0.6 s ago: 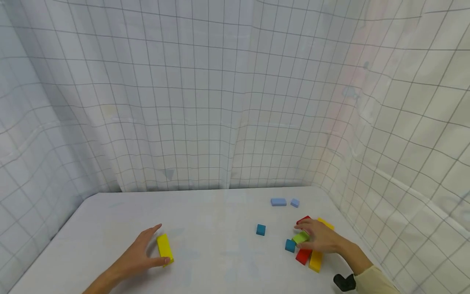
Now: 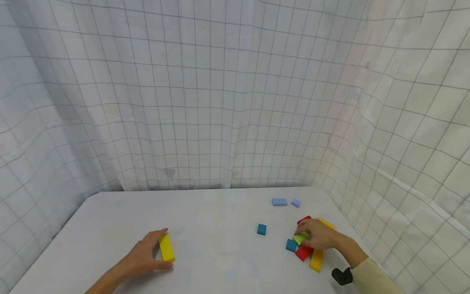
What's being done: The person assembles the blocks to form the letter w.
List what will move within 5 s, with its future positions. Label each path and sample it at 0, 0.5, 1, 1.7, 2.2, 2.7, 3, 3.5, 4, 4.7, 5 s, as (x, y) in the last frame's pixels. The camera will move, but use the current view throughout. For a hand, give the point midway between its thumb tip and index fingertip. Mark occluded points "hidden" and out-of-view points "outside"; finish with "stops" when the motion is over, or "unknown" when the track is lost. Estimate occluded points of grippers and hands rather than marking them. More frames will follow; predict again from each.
long bright yellow block: (167, 248) (167, 248) (167, 248) (184, 252) (191, 251) stops
lime green block: (300, 238) (299, 237) (298, 237) (279, 222) (248, 220) (222, 223) (210, 224) (191, 229) (190, 229) (188, 228) (186, 228)
left hand: (164, 245) (163, 246) (164, 247) (181, 251) (187, 251) (186, 250) (184, 252) (184, 252) (183, 252) stops
right hand: (290, 240) (288, 240) (287, 241) (268, 225) (238, 223) (213, 225) (201, 227) (182, 230) (183, 226) stops

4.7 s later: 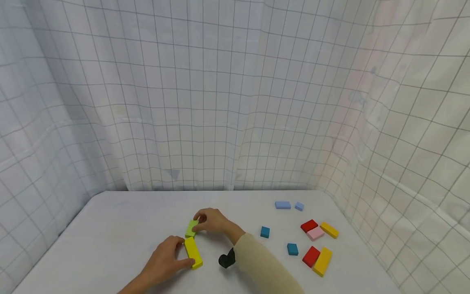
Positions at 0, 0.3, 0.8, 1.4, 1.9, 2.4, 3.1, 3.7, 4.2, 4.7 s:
left hand: (183, 252) (183, 251) (183, 251) (183, 251) (183, 251) (183, 250) (183, 250) (184, 240) stops
right hand: (186, 225) (183, 225) (185, 226) (183, 227) (182, 227) (182, 227) (182, 227) (197, 213) (226, 211) (246, 218)

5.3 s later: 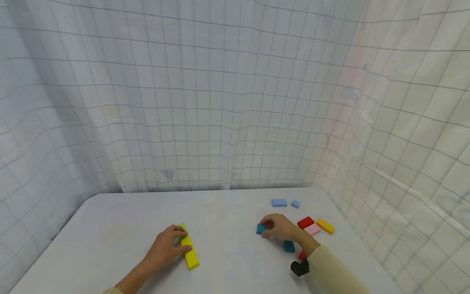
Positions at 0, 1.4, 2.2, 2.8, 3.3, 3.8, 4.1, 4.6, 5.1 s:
teal square block: (261, 229) (235, 235) (209, 257) (203, 269) stops
right hand: (252, 229) (227, 236) (201, 256) (196, 270) (196, 270) (196, 268) (200, 264) (223, 247) (246, 240)

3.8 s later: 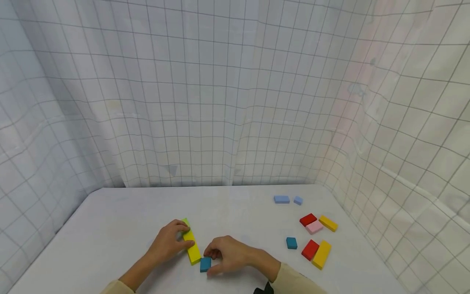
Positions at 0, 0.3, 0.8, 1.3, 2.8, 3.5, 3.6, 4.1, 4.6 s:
red rectangular block: (310, 249) (310, 249) (310, 249) (310, 249) (309, 247) (301, 237) (298, 236) (280, 233) (261, 237)
right hand: (199, 264) (203, 260) (226, 243) (248, 237) (297, 246) (289, 237) (285, 235) (269, 232) (251, 236)

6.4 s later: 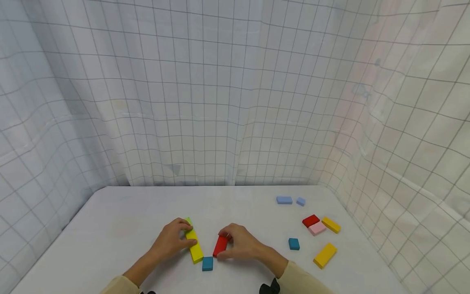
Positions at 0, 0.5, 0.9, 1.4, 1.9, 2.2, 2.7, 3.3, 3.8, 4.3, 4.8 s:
right hand: (210, 245) (211, 247) (212, 248) (213, 249) (217, 244) (226, 234) (241, 214) (263, 197) (272, 195) (273, 202) (269, 203)

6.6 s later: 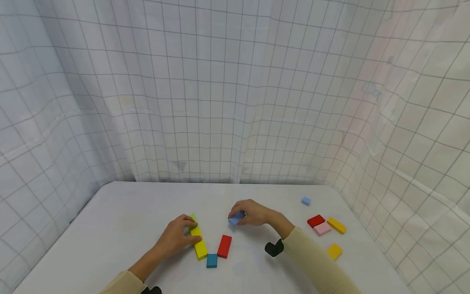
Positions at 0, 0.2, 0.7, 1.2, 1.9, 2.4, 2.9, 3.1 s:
light blue rectangular block: (236, 217) (234, 221) (231, 227) stops
right hand: (226, 222) (223, 225) (221, 230) (227, 221) (226, 224) stops

